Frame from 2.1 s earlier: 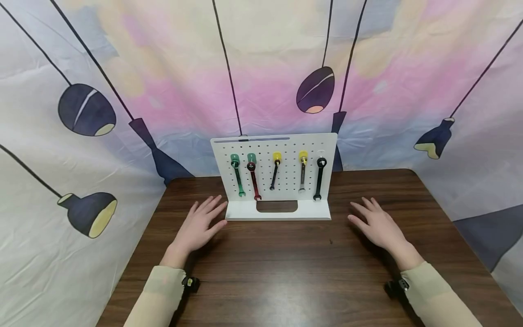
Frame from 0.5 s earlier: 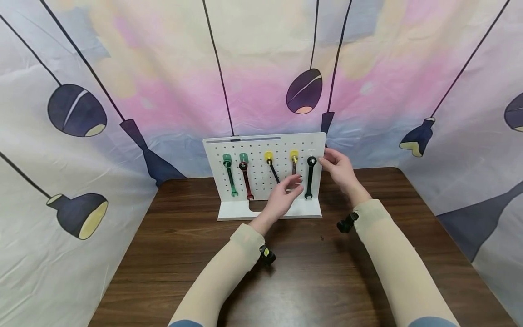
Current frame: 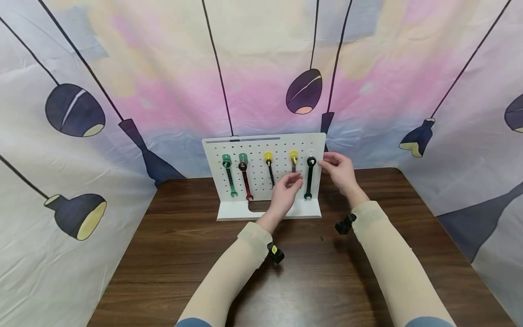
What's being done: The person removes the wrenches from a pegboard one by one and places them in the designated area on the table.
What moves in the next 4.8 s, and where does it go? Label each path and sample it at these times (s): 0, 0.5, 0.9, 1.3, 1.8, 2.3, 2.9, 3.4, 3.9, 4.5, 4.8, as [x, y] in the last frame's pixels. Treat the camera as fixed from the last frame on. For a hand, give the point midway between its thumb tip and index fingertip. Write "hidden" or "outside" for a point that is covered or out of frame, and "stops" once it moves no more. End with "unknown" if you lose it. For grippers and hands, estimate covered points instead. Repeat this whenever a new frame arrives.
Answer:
left hand: [296, 176] [299, 179] [303, 179] [303, 180] [303, 181] [304, 181] [303, 184] [304, 187] stops

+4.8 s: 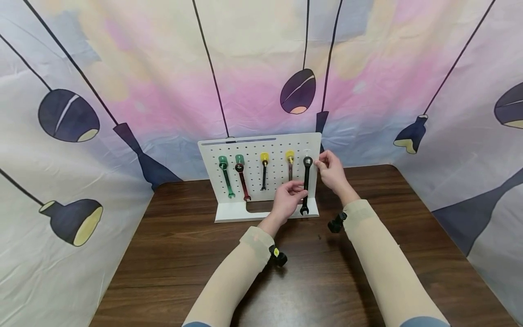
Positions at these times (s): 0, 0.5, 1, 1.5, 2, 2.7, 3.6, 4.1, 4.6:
large black wrench: [306, 185] [307, 186] [307, 188] [306, 190] [308, 189] [299, 217] [295, 235] [299, 240] [302, 243]
left hand: [301, 188] [301, 189] [302, 191] [302, 192] [302, 192] [294, 219] [290, 234] [294, 239] [296, 243]

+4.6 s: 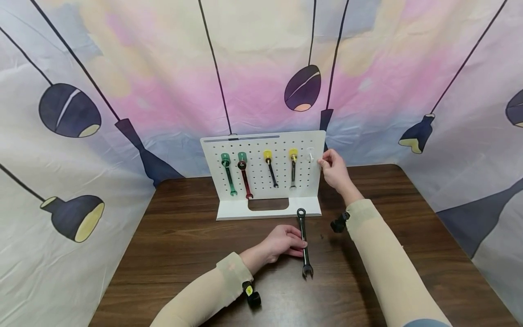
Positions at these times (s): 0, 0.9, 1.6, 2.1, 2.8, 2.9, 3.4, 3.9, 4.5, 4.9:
left hand: [299, 242] [302, 245] [303, 247] [304, 247] [304, 248] [305, 248] [306, 248] [304, 246] [294, 231] [289, 219]

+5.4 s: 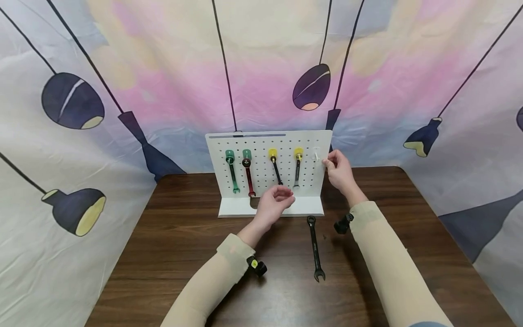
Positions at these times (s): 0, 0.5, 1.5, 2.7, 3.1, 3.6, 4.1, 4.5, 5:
left hand: [287, 195] [289, 182] [288, 175] [289, 174] [291, 173] stops

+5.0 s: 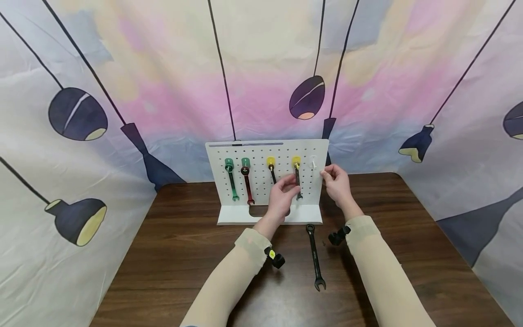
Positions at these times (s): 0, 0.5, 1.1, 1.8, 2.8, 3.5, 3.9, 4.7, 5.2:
silver wrench: [297, 182] [297, 184] [297, 186] [297, 190] stops
left hand: [292, 181] [291, 182] [291, 185] [293, 191] stops

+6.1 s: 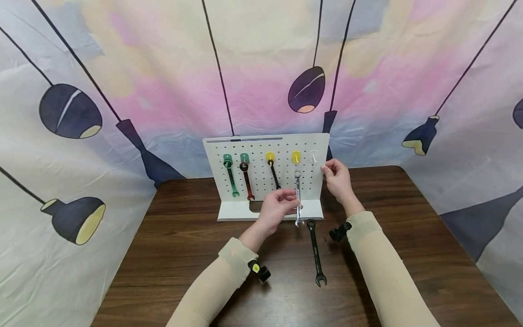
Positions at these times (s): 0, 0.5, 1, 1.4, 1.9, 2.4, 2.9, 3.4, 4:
silver wrench: [298, 198] [296, 213] [295, 224] [298, 233] [301, 240] [303, 245] [306, 248] stops
left hand: [293, 198] [291, 211] [290, 222] [294, 231] [296, 238] [299, 242] [300, 244] stops

